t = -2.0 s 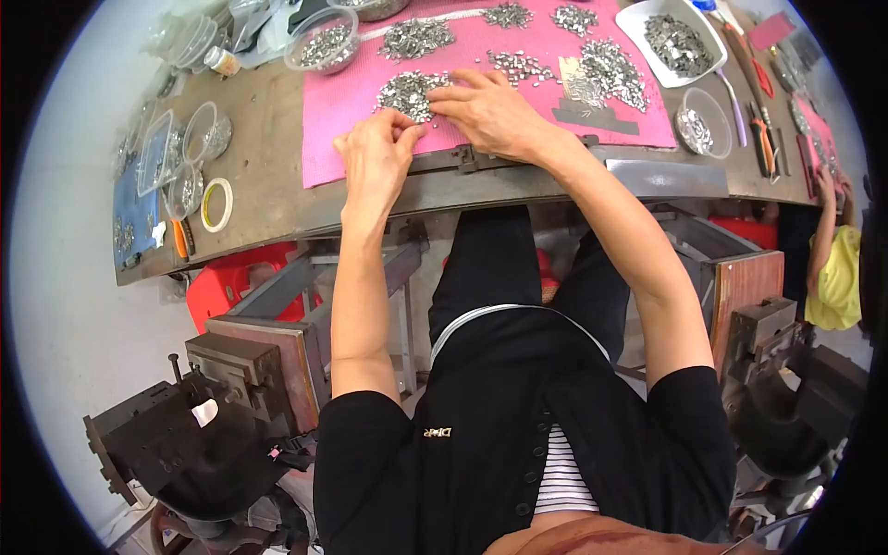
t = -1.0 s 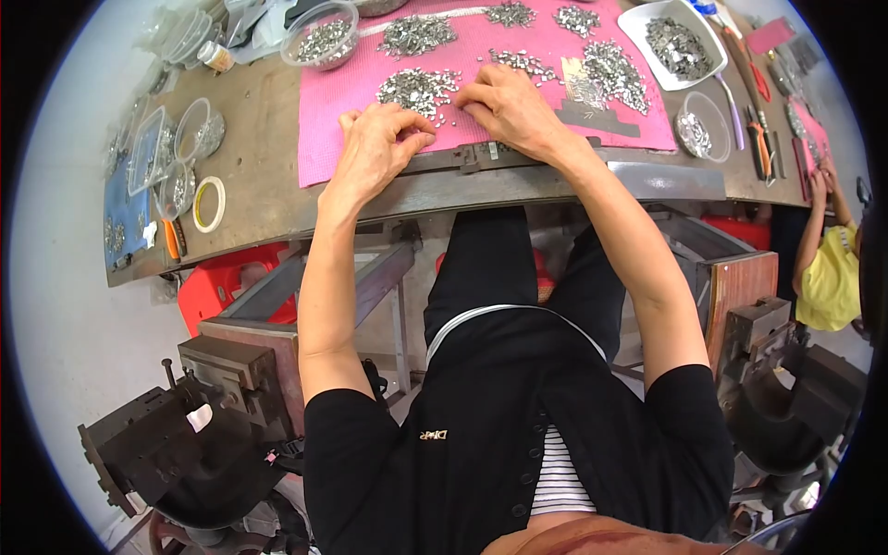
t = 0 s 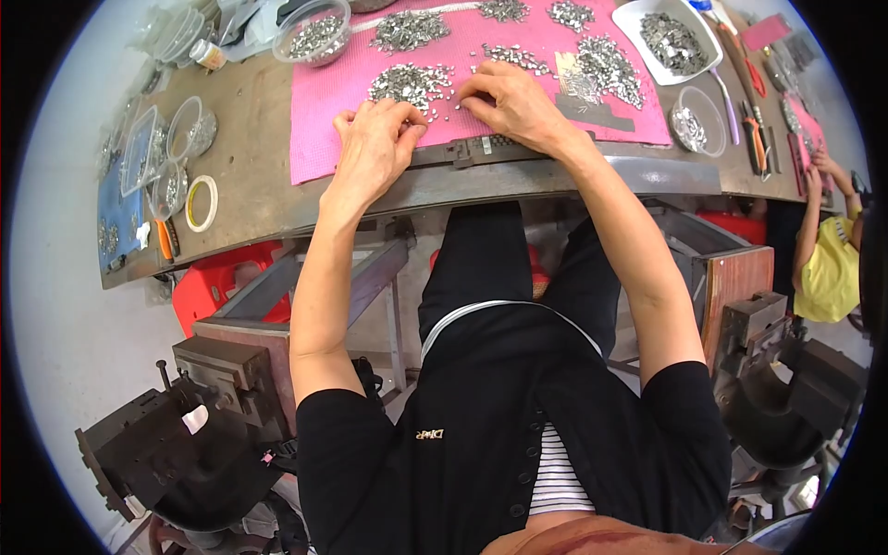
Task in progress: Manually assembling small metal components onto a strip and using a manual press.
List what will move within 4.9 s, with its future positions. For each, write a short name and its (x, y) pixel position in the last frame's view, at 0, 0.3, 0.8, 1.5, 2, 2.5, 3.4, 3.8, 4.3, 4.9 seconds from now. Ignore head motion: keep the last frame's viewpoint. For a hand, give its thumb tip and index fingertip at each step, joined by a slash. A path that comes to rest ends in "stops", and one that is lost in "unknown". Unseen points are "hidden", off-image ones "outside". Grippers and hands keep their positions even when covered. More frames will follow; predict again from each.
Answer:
left hand: (420, 132)/(419, 125) (424, 130)/(421, 125) (489, 147)/(488, 140) (418, 120)/(412, 118) (427, 123)/(424, 119) (500, 148)/(498, 139) (416, 129)/(410, 125) (410, 129)/(404, 124) (413, 129)/(407, 128) (418, 125)/(415, 124)
right hand: (464, 102)/(464, 95) (461, 105)/(460, 98) (510, 135)/(513, 126) (468, 86)/(467, 80) (457, 90)/(459, 84) (522, 141)/(526, 132) (462, 115)/(454, 111) (450, 117)/(445, 112) (457, 109)/(454, 104) (513, 113)/(512, 107)

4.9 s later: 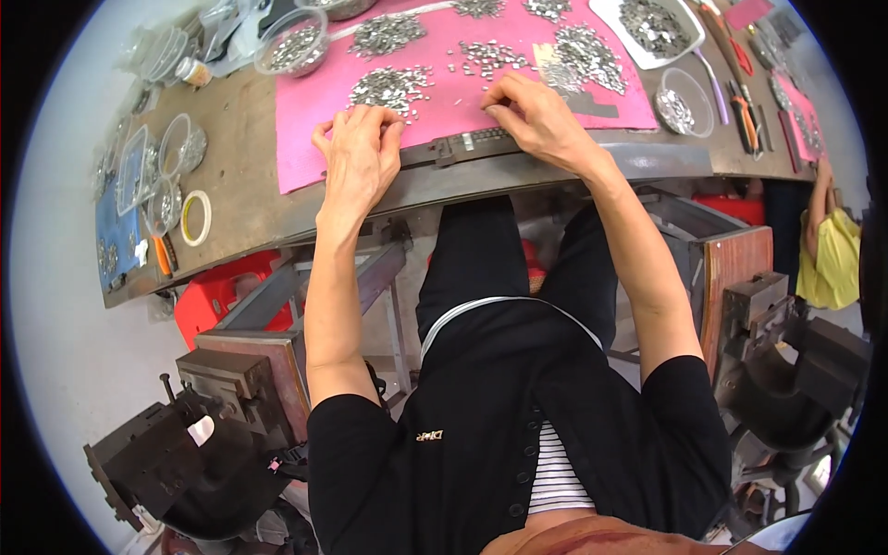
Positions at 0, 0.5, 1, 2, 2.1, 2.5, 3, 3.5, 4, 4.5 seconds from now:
left hand: (400, 127)/(397, 126) (497, 138)/(494, 130) (432, 120)/(429, 114) (508, 135)/(505, 129) (507, 135)/(505, 128) (508, 133)/(497, 114) (485, 134)/(486, 125) stops
right hand: (493, 107)/(491, 101) (516, 135)/(516, 126) (514, 136)/(512, 124) (556, 117)/(554, 105) (556, 116)/(553, 106) (667, 84)/(664, 74) (675, 104)/(672, 99) (603, 115)/(599, 104) (599, 115)/(599, 107) (596, 120)/(596, 114)

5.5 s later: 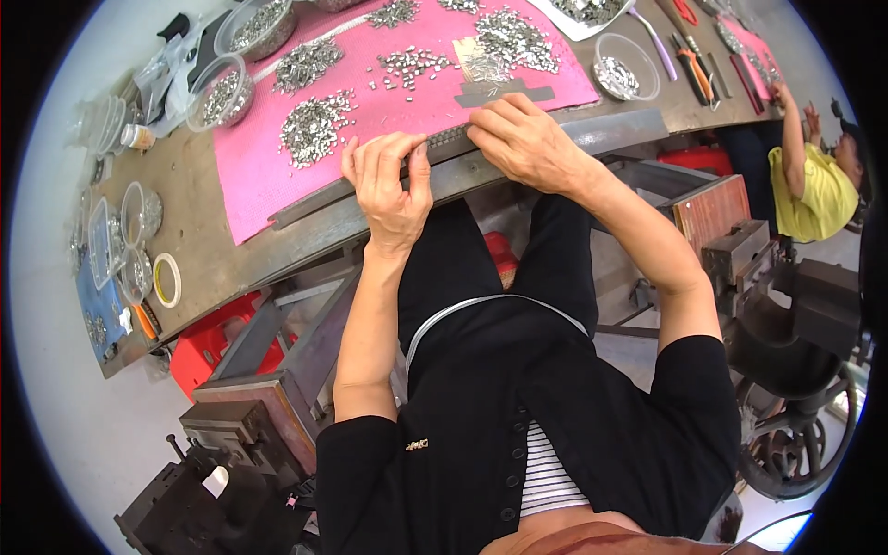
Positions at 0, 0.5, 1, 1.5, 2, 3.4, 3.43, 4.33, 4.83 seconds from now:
left hand: (422, 146)/(419, 139) (411, 93)/(407, 61) (385, 120)/(385, 107) (400, 95)/(397, 87) (407, 91)/(402, 83) (398, 150)/(395, 140) (396, 146)/(395, 138) (387, 114)/(383, 108) (377, 131)/(376, 120)
right hand: (487, 151)/(482, 136) (486, 133)/(473, 114) (446, 92)/(426, 72) (444, 80)/(438, 78) (440, 83)/(444, 74) (437, 116)/(430, 106) (440, 104)/(433, 94) (432, 133)/(433, 127) (437, 76)/(435, 71)

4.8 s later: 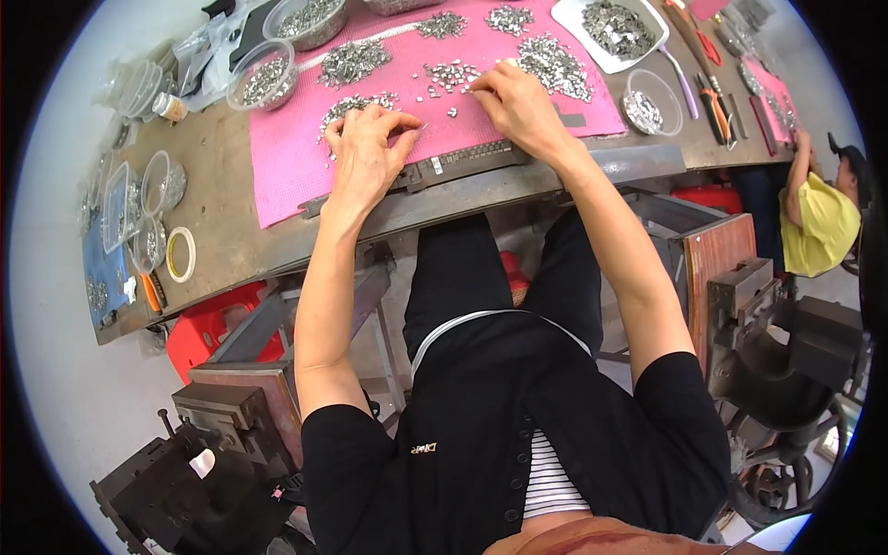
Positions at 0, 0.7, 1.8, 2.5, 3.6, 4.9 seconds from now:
left hand: (414, 137)/(414, 127) (458, 161)/(456, 150) (468, 158)/(462, 148) (468, 160)/(460, 147) (412, 102)/(408, 95) (474, 152)/(470, 142)
right hand: (477, 92)/(476, 87) (487, 122)/(490, 116) (488, 118)/(490, 114) (484, 117)/(485, 109) (466, 92)/(464, 86) (498, 136)/(501, 126)

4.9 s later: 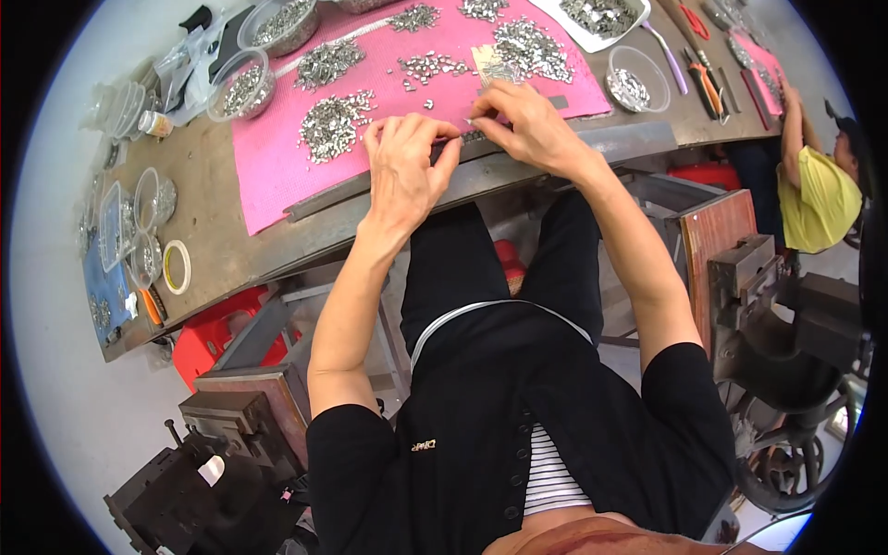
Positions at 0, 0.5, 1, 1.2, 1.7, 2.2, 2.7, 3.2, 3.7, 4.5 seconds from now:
long flat metal strip: (343, 191) (343, 191) (343, 191) (343, 191) (345, 191) (333, 210) (458, 149) (444, 157) stops
left hand: (454, 143)/(450, 133) (454, 144)/(451, 134) (469, 137)/(452, 122) (435, 141)/(426, 130) (349, 194)/(327, 174) (326, 224)/(278, 189) (462, 161)/(460, 130) (465, 160)/(460, 133) (429, 35)/(423, 31) (447, 87)/(442, 83)
right hand: (479, 125)/(480, 114) (482, 127)/(480, 118) (474, 74)/(480, 70) (474, 71)/(483, 67) (488, 127)/(484, 121) (503, 105)/(503, 96) (515, 139)/(511, 132) (504, 33)/(506, 30) (487, 25)/(492, 24) (469, 102)/(468, 100)

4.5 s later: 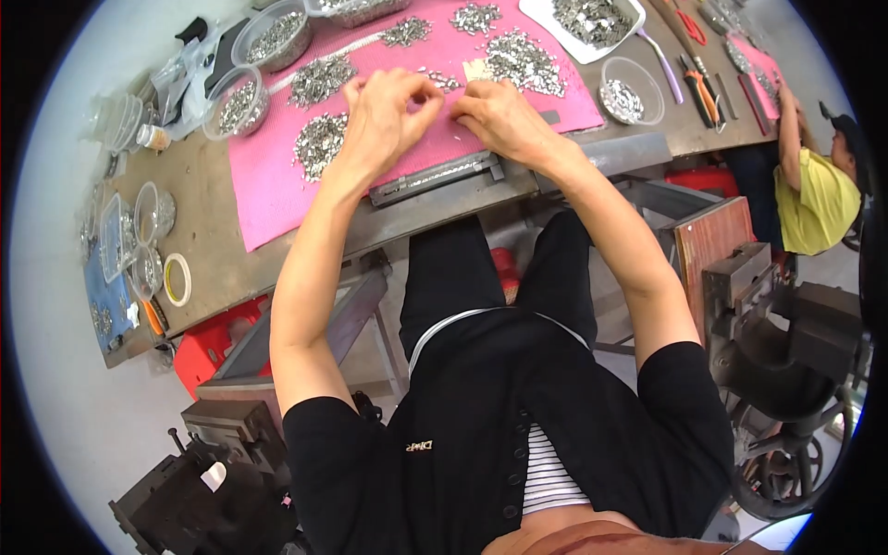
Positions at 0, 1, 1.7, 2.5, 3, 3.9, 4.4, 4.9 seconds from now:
left hand: (436, 104)/(432, 100) (421, 135)/(413, 130) (451, 159)/(448, 150) (461, 172)/(459, 162) (451, 185)/(444, 148) unknown
right hand: (459, 117)/(459, 116) (475, 155)/(478, 149) (489, 158)/(481, 149) (487, 120)/(480, 111) (420, 41)/(432, 37) (462, 161)/(467, 155) (463, 161)/(467, 154) (475, 171)/(470, 151)

